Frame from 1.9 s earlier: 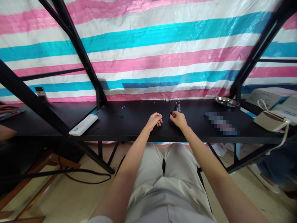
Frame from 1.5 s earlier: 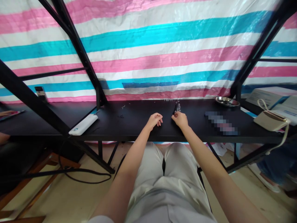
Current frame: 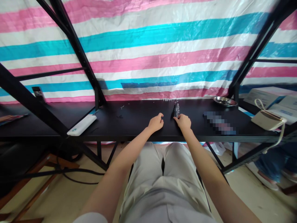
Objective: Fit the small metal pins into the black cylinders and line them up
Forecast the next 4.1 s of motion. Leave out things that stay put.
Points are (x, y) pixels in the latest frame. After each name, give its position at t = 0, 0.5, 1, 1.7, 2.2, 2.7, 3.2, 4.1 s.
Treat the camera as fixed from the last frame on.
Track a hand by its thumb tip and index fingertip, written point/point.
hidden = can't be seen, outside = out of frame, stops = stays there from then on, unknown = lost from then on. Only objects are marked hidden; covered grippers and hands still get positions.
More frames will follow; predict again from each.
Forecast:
black cylinder: hidden hidden hidden (170, 115) (170, 115) (170, 115) (168, 116) (153, 112)
left hand: (162, 121)/(164, 117) (170, 120)/(173, 112) (169, 117)/(171, 115) (163, 112)/(164, 110) (163, 113)/(165, 110) (166, 116)/(169, 112) (166, 117)/(167, 114) (156, 114)/(155, 114)
right hand: (175, 118)/(178, 119) (175, 117)/(178, 118) (175, 117)/(178, 119) (169, 118)/(171, 118) (169, 118)/(170, 118) (168, 118)/(170, 118) (168, 118)/(169, 116) (167, 120)/(164, 113)

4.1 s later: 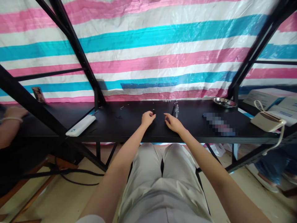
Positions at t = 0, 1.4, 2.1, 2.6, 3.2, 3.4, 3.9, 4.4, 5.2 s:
black cylinder: (153, 113) (132, 113) stops
black cylinder: hidden hidden hidden hidden (170, 116) (169, 116) (168, 116) (165, 117) (162, 118)
thin metal pin: hidden hidden hidden (168, 115) (159, 115) (161, 115) (162, 116) (162, 117) hidden
left hand: (155, 115)/(154, 115) (156, 120)/(156, 115) (169, 118)/(173, 112) (167, 116)/(166, 116) (157, 115)/(157, 115) (158, 116)/(158, 115) (161, 117)/(161, 116) (162, 118)/(162, 117) (163, 119)/(161, 121)
right hand: (167, 121)/(164, 114) (178, 114)/(180, 114) (176, 118)/(179, 117) (176, 117)/(178, 117) (172, 118)/(173, 118) (171, 118)/(172, 119) (171, 118)/(171, 119) (167, 119)/(168, 120) (165, 121)/(164, 119)

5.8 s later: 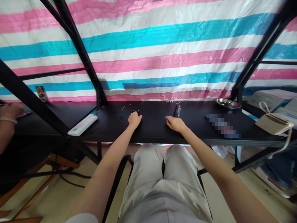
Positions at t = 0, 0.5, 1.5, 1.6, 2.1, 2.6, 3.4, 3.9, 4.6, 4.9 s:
black cylinder: hidden hidden hidden hidden hidden hidden (178, 116) (163, 115) stops
thin metal pin: hidden hidden hidden hidden hidden (174, 113) (156, 114) stops
left hand: (140, 116)/(139, 116) (139, 115)/(137, 116) (146, 116)/(143, 119) (153, 118)/(150, 119) (173, 116)/(176, 109) (172, 116)/(172, 115) (155, 115)/(155, 114) (154, 115)/(154, 114) (155, 115)/(155, 114) (155, 116)/(156, 112)
right hand: (168, 121)/(165, 118) (168, 121)/(166, 118) (174, 116)/(174, 115) (176, 116)/(176, 115) (182, 116)/(182, 116) (182, 117)/(182, 116) (177, 117)/(178, 118) (164, 118)/(164, 118) stops

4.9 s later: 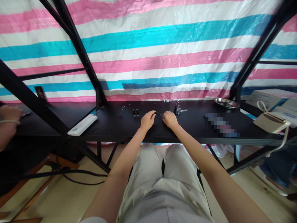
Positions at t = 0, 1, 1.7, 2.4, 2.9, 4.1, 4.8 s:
black cylinder: (162, 115) (158, 116) (160, 118) (143, 113) stops
left hand: (155, 115)/(156, 112) (156, 116)/(157, 114) (159, 117)/(157, 119) (144, 114)/(143, 116) (143, 114)/(142, 116) (173, 116)/(175, 112) (177, 114)/(176, 113)
right hand: (164, 117)/(164, 117) (160, 119)/(160, 119) (160, 118)/(160, 119) (160, 120)/(157, 118) (166, 114)/(163, 114) (184, 114)/(183, 112) (184, 115)/(184, 113)

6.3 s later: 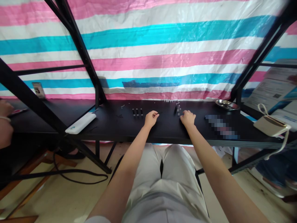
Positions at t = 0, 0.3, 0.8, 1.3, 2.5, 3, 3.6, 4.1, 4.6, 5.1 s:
black cylinder: hidden (183, 113) (183, 108) (168, 119) (166, 115) (165, 116) (164, 117) (166, 115) stops
right hand: (184, 116)/(184, 113) (184, 115)/(184, 112) (183, 108)/(182, 106) (167, 120)/(166, 119) (169, 117)/(167, 117) stops

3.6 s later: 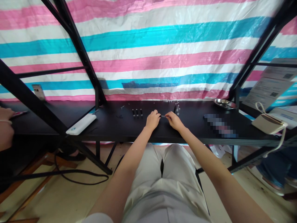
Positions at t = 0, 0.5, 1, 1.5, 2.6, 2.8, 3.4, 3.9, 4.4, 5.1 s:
black cylinder: (164, 116) (165, 115) (165, 114) (165, 114) (165, 115) (165, 115) (164, 116) (164, 116) (162, 117) (154, 113)
left hand: (160, 117)/(161, 117) (156, 115)/(157, 113) (157, 115)/(158, 113) (158, 115)/(160, 113) (161, 115)/(159, 116) (161, 115)/(160, 116) (161, 117)/(160, 116) (162, 117)/(161, 116) (164, 119)/(163, 117) (155, 115)/(154, 115)

